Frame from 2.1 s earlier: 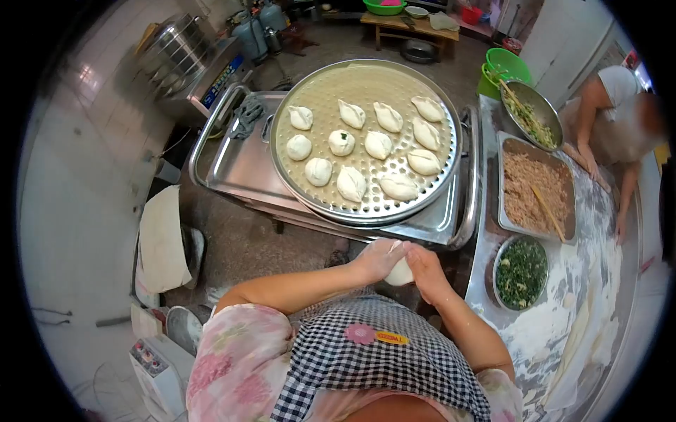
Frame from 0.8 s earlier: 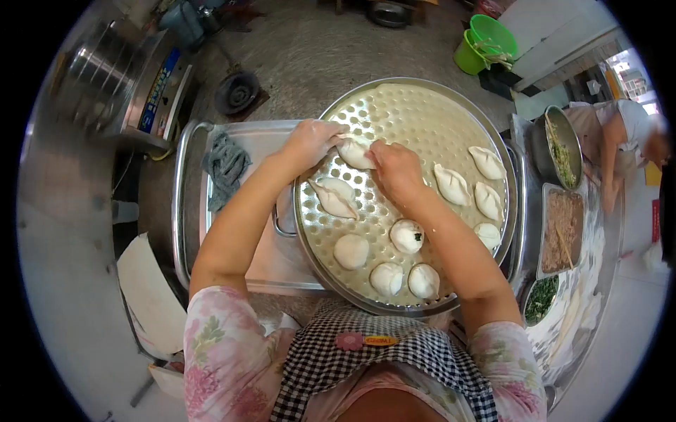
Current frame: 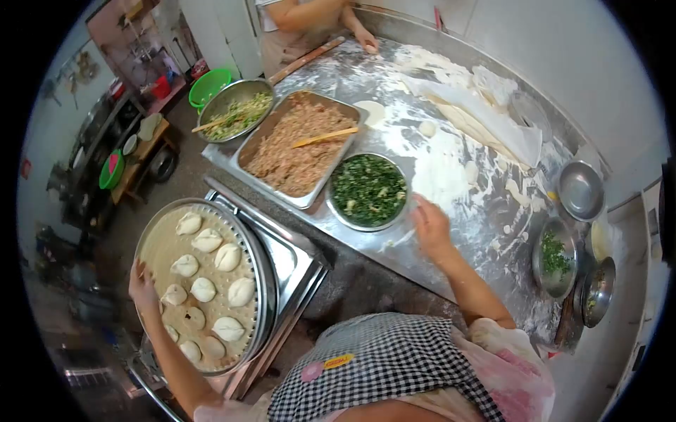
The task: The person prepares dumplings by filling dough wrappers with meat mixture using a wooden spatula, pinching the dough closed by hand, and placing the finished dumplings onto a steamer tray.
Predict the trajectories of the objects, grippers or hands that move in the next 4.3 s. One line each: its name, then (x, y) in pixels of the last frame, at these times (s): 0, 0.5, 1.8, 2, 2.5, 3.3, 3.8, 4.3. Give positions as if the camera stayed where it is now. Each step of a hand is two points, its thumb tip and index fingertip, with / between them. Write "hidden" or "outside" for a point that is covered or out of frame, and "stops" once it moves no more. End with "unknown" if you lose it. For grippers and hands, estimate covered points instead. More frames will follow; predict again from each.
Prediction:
dough wrapper / dumpling: (369, 113) (369, 113) (428, 188) (411, 198) (297, 158) (210, 201) (228, 223) (230, 203)
wooden spatula: (324, 137) (324, 137) (324, 137) (324, 137) (324, 137) (311, 139) (285, 152) (257, 168)
left hand: (146, 269)/(139, 256) (381, 105)/(369, 98) (435, 182)/(432, 173) (434, 193)/(429, 185) (330, 125)/(319, 102) (206, 175)/(206, 167) (228, 200)/(227, 201) (228, 185)/(233, 188)
right hand: (414, 213)/(412, 197) (481, 231)/(481, 223) (454, 171)/(445, 174) (434, 180)/(427, 180) (374, 129)/(377, 116) (335, 137)/(331, 133) (283, 176)/(277, 170) (269, 175)/(262, 173)

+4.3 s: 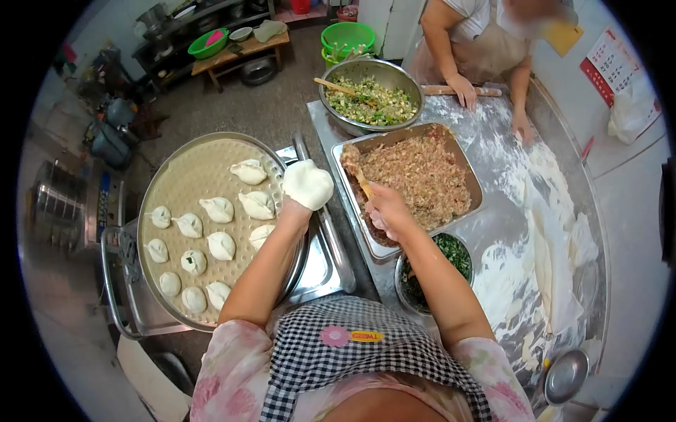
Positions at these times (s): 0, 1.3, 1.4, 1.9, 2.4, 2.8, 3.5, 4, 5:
dough wrapper / dumpling: (307, 185) (348, 171) (348, 171) (385, 185) (427, 240) (416, 320) (360, 224) (342, 190) (381, 223)
wooden spatula: (362, 181) (377, 181) (375, 182) (470, 225) (470, 225) (470, 225) (431, 203) (414, 183) (445, 191)
left hand: (320, 173)/(323, 181) (372, 188)/(360, 152) (369, 188)/(358, 151) (391, 193)/(395, 166) (436, 275)/(429, 210) (426, 343)/(421, 262) (375, 237)/(366, 206) (361, 202)/(353, 176) (388, 235)/(391, 205)
right hand: (369, 198)/(361, 186) (430, 212)/(409, 186) (427, 211)/(403, 188) (409, 233)/(416, 189) (441, 257)/(444, 230) (440, 310)/(446, 294) (446, 209)/(449, 200) (442, 210)/(437, 198) (408, 231)/(413, 197)

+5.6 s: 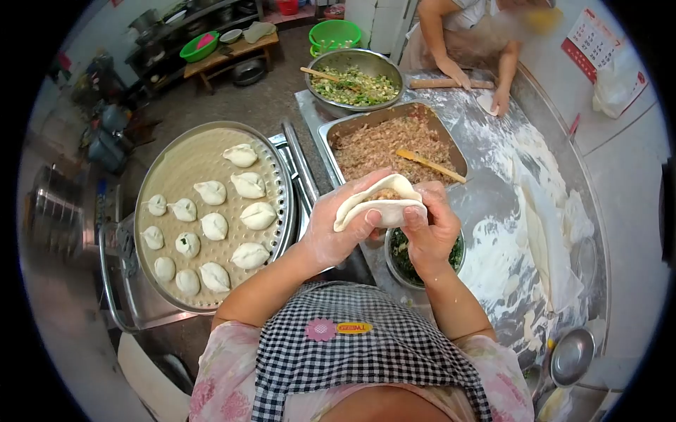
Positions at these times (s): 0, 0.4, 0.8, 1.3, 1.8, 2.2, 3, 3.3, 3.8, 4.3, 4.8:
dough wrapper / dumpling: (380, 203) (369, 247) (367, 284) (349, 315) (293, 292) (200, 159) (210, 149) stops
dough wrapper / dumpling: (487, 103) (487, 103) (487, 103) (487, 103) (487, 103) (487, 103) (487, 103) (487, 103) (487, 103) (487, 103) (467, 188)
left hand: (380, 210)/(384, 176) (372, 240)/(382, 224) (378, 291)/(374, 263) (352, 306)/(352, 297) (283, 275)/(292, 268) (167, 155)/(175, 156) (206, 143)/(207, 139) (198, 143)/(202, 129) (298, 130)/(304, 113) (494, 205)/(491, 189) (476, 182)/(467, 174)
right hand: (406, 211)/(406, 192) (386, 249)/(391, 239) (382, 282)/(385, 261) (355, 307)/(342, 284) (287, 276)/(280, 270) (200, 152)/(204, 151) (213, 148)/(215, 146) (228, 154)/(232, 143) (479, 294)/(482, 281) (505, 320)/(504, 312) (505, 280)/(502, 273)

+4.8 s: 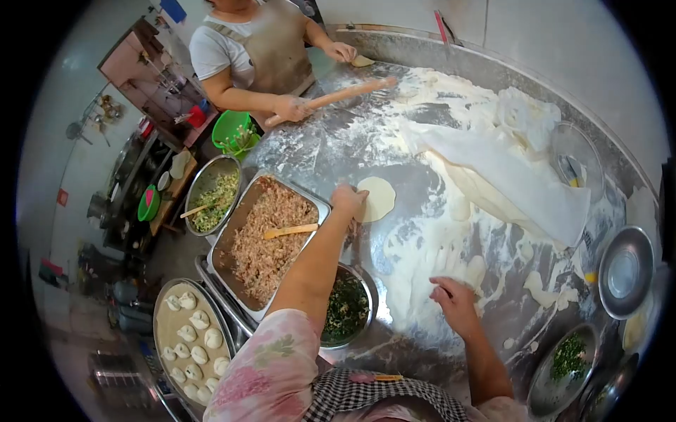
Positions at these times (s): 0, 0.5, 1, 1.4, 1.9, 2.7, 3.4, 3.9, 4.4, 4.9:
dough wrapper / dumpling: (374, 198) (406, 272) (323, 324) (240, 343) (221, 324) (211, 310) (216, 255) (217, 268) (221, 267) (248, 285)
wooden spatula: (290, 230) (290, 230) (290, 230) (280, 232) (251, 255) (251, 275) (191, 268) (184, 280) (182, 291) (208, 312)
left hand: (366, 194)/(353, 193) (394, 269)/(394, 247) (334, 345)/(309, 324) (236, 341)/(230, 340) (218, 320)/(211, 315) (201, 307)/(197, 306) (188, 276)/(179, 260) (192, 287)/(179, 269) (209, 281)/(191, 264) (224, 314)/(216, 286)
right hand: (438, 290)/(434, 282) (422, 272)/(413, 263) (320, 336)/(332, 328) (292, 250)/(293, 241) (255, 264)/(256, 261) (249, 278)/(247, 277) (220, 279)/(199, 270) (220, 272)/(194, 273) (220, 286)/(199, 278) (224, 324)/(218, 281)

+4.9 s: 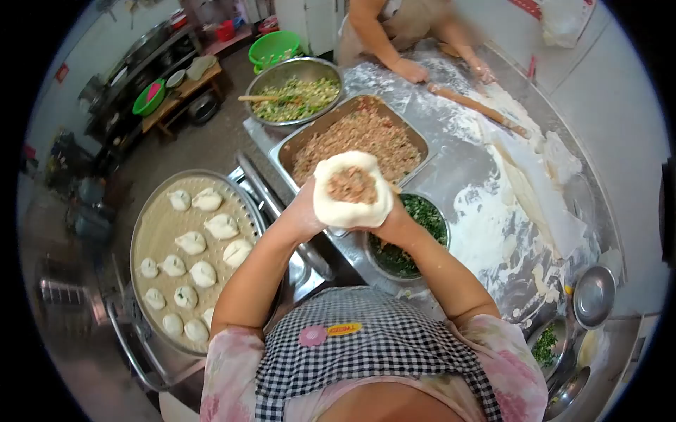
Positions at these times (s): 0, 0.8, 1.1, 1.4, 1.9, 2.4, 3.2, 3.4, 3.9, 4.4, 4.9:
dough wrapper / dumpling: (352, 190) (385, 260) (328, 254) (299, 222) (284, 193) (295, 200) (343, 213) (346, 224) (361, 272) (342, 333) (322, 358)
wooden spatula: (393, 187) (393, 187) (393, 187) (356, 168) (321, 207) (327, 211) (387, 150) stops
left hand: (370, 207)/(369, 171) (409, 297)/(387, 230) (354, 267)/(339, 243) (322, 237)/(304, 208) (305, 194)/(287, 175) (312, 202)/(295, 186) (355, 233)/(348, 197) (348, 238)/(338, 198) (358, 274)/(364, 255) (337, 327)/(342, 314) (308, 348)/(319, 338)
right hand: (346, 223)/(351, 170) (404, 261)/(400, 245) (373, 242)/(370, 223) (375, 177)/(376, 171) (374, 223)/(345, 204) (356, 235)/(342, 224) (358, 229)/(359, 203) (365, 228)/(368, 210) (371, 266)/(374, 249) (346, 334)/(333, 308) (310, 347)/(303, 340)

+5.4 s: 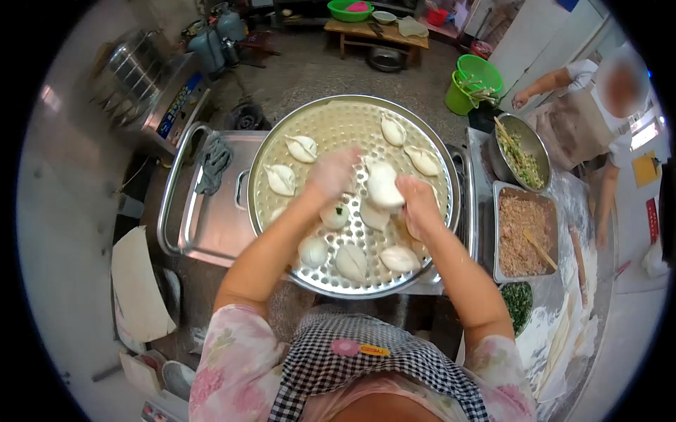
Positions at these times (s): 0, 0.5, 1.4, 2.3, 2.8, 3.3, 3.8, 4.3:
dough wrapper / dumpling: (383, 184) (354, 116) stops
left hand: (361, 158)/(363, 164) (348, 110)/(350, 101) (357, 113)/(357, 110) (332, 205)/(335, 201) (328, 210)/(337, 194) (331, 206)/(342, 190) (328, 206)/(339, 193) (326, 205)/(332, 196)
right hand: (397, 180)/(389, 181) (364, 121)/(367, 121) (419, 159)/(421, 151) (343, 218)/(346, 212) (342, 214)/(341, 210) (341, 212)/(341, 209) (367, 204)/(373, 199) (358, 201)/(358, 192)

